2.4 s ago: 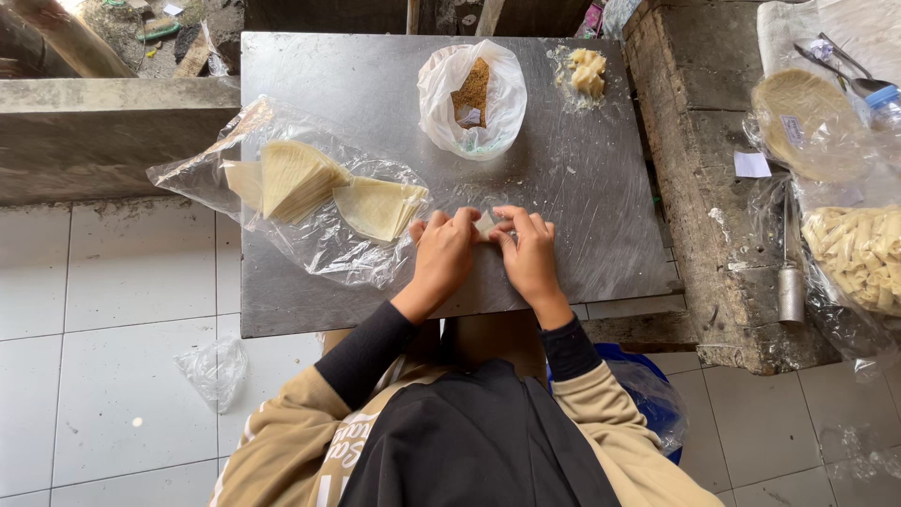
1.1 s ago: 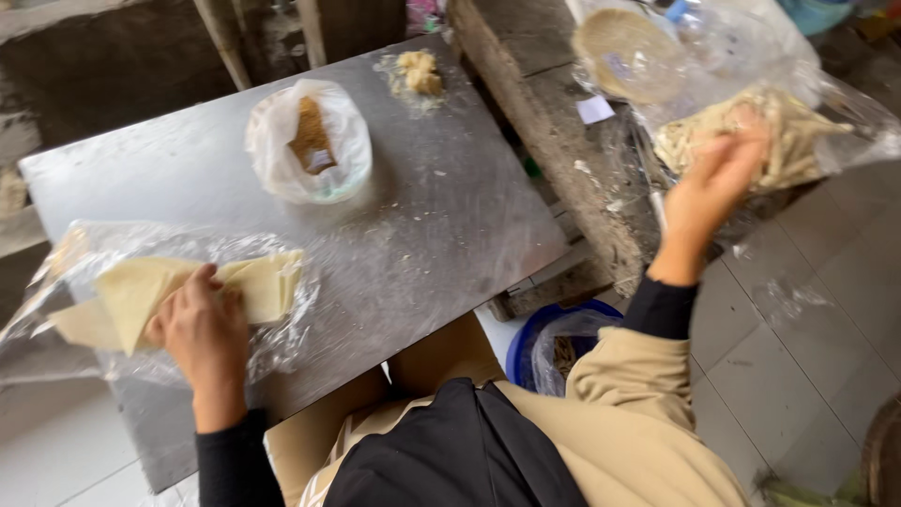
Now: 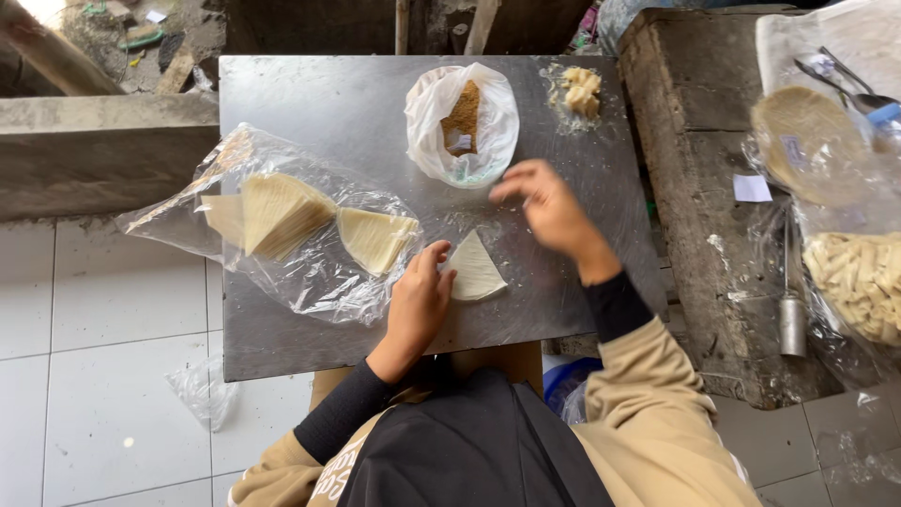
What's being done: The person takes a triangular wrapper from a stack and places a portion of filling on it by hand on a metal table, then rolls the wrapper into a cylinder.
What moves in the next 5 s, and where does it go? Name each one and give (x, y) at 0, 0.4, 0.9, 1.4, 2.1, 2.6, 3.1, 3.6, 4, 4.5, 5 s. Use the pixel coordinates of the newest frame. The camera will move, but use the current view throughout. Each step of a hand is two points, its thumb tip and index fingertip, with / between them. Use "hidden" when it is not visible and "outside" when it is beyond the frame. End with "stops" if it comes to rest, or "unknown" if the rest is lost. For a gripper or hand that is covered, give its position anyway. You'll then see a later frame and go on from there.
small white paper scoop: (463, 142) (463, 142) (463, 142) (456, 139) (461, 137) (467, 131) (474, 124) (478, 119) (472, 128) (458, 147) (489, 174)
right hand: (535, 208)/(501, 203) (487, 244)/(468, 227) (503, 232)/(487, 222) (462, 150)/(466, 106) (476, 118)/(466, 93) (460, 128)/(458, 107) (474, 116)/(485, 86) (484, 107)/(484, 83) (479, 114)/(480, 89) (461, 136)/(460, 112) (491, 159)/(503, 133)

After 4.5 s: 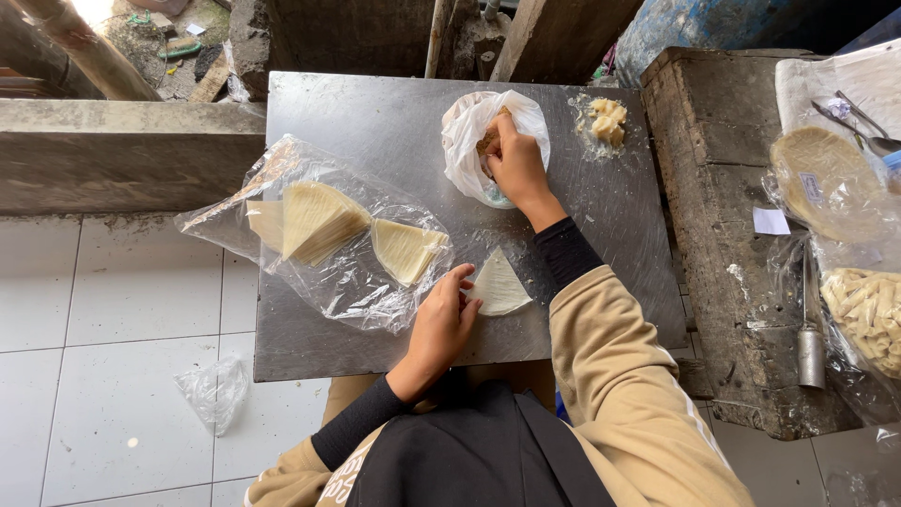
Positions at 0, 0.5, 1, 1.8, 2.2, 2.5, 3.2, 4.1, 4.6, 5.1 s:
small white paper scoop: (487, 165) (519, 193) (476, 295) (505, 162) (492, 165) stops
portion of brown filling: hidden (512, 197) (507, 233) (499, 300) (499, 300) (500, 299) hidden hidden hidden hidden
left hand: (477, 301)/(468, 266) (473, 301)/(463, 266) (473, 303)/(463, 271) (489, 301)/(487, 271) (493, 301)/(490, 275) (492, 299)/(491, 276) (488, 306)/(488, 272) (485, 288)/(485, 259) (490, 285)/(490, 267) (483, 287)/(493, 268)
right hand: (490, 155)/(491, 131) (521, 179)/(534, 154) (491, 292)/(484, 277) (518, 146)/(524, 131) (530, 223)/(536, 204) (518, 301)/(536, 281) (500, 297)/(510, 273) (499, 289)/(503, 254) (504, 288)/(511, 264) (501, 291)/(508, 263)

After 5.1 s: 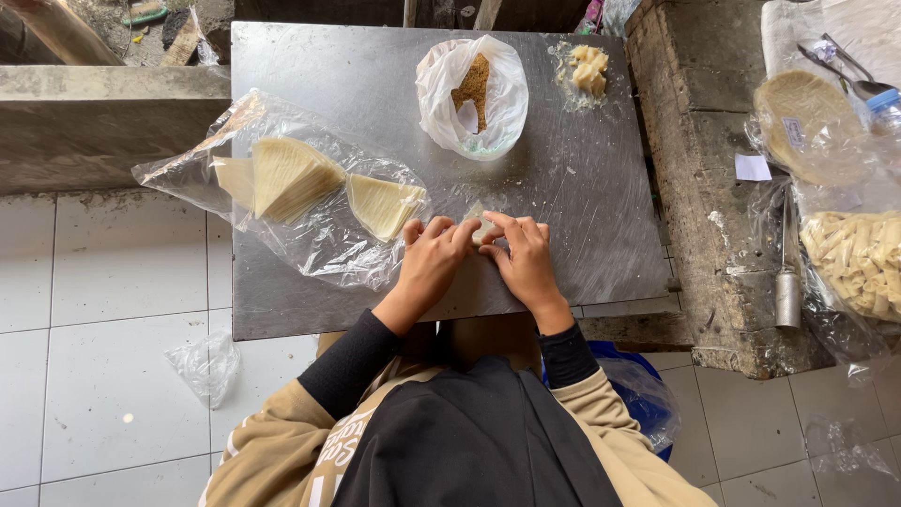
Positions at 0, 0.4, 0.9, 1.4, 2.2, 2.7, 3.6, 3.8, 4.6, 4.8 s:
left hand: (464, 242)/(473, 222) (463, 230)/(470, 210) (471, 232)/(462, 204) (386, 173)/(377, 141) (356, 201)/(345, 171) (398, 193)/(388, 168) (463, 252)/(452, 221) (464, 255)/(463, 231) stops
right hand: (483, 246)/(487, 215) (485, 227)/(488, 203) (480, 231)/(497, 203) (475, 201)/(488, 170) outside (863, 229)/(843, 224) (513, 231)/(483, 202) (506, 231)/(478, 209) (605, 134)/(577, 111) (558, 189)/(522, 166)

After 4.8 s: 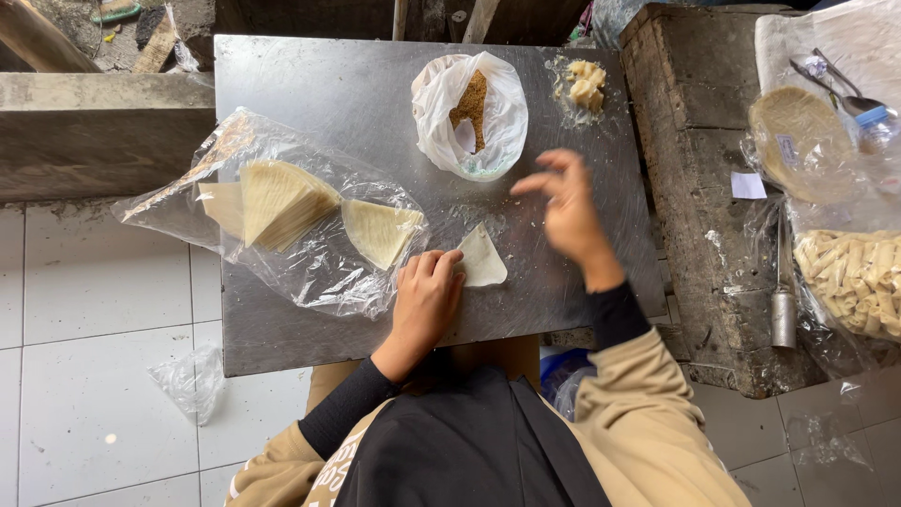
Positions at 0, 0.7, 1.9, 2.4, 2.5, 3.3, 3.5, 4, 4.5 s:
small white paper scoop: (465, 135) (465, 135) hidden hidden hidden (488, 204) (479, 252) (489, 209) (499, 165)
portion of brown filling: hidden hidden hidden hidden hidden (487, 210) (477, 259) (471, 281) (484, 282)
right hand: (556, 213)/(521, 191) (521, 171)/(514, 146) (468, 128)/(478, 94) (473, 108)/(465, 97) (477, 111)/(471, 103) (491, 186)/(504, 158) (482, 236)/(490, 212) (481, 279)/(480, 269) (508, 145)/(522, 131)

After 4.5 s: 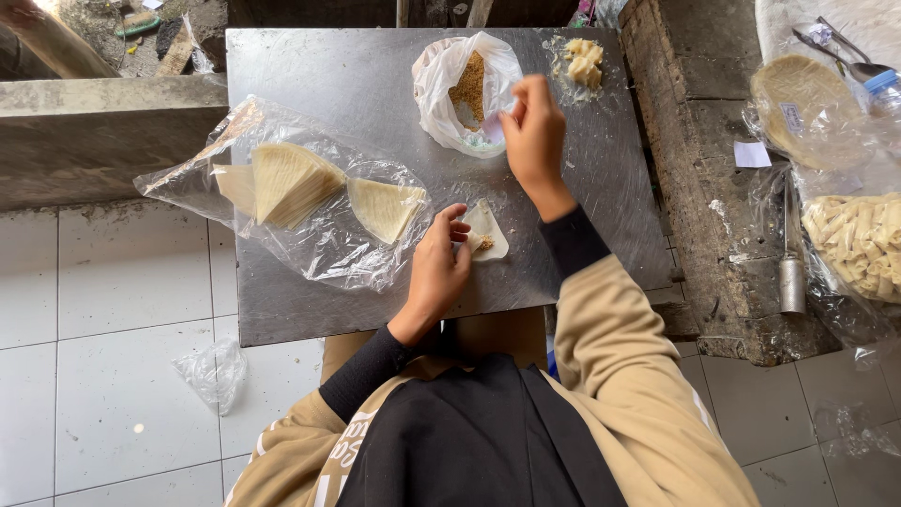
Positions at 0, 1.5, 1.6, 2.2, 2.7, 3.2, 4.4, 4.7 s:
triangular pastry wrapper: (484, 235) (483, 227) (482, 225) (487, 222) (485, 219) (485, 217) (482, 218) hidden
small white paper scoop: (494, 127) (466, 114) stops
small stack of triangular wrappers: (384, 208) (384, 208) (384, 208) (384, 208) (384, 208) (384, 208) (384, 208) (385, 231)
left hand: (464, 242)/(460, 208) (470, 245)/(478, 223) (472, 241)/(477, 220) (473, 239)/(479, 216) (471, 231)/(480, 207) (468, 228)/(473, 203) (366, 203)/(355, 165) (368, 214)/(363, 188)
right hand: (503, 112)/(515, 95) (480, 260)/(497, 208) (481, 248)/(493, 205) (492, 242)/(498, 210) (487, 234)/(497, 202) (488, 233)/(500, 201) (480, 220)/(478, 200) (853, 208)/(856, 209)

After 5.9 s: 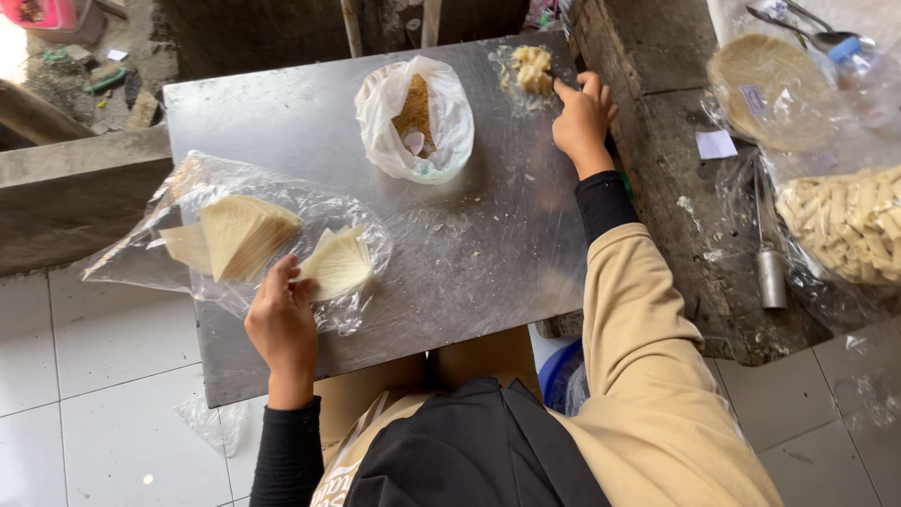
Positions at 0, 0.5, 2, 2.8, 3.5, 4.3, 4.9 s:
triangular pastry wrapper: hidden (427, 272) (458, 269) stops
small white paper scoop: (414, 142) (414, 142) (414, 142) (438, 144) (431, 138) (423, 131) (439, 245)
left hand: (305, 274)/(294, 259) (389, 261)/(384, 234) (429, 275)/(417, 251) (423, 273)/(415, 250) (420, 273)/(412, 248) (428, 280)/(415, 253) (427, 289)/(413, 258)
right hand: (570, 113)/(556, 82) (572, 138)/(564, 109) (471, 207)/(460, 204) (440, 123)/(430, 99) (419, 77)/(407, 59) (426, 121)/(429, 91) (445, 230)/(449, 199)

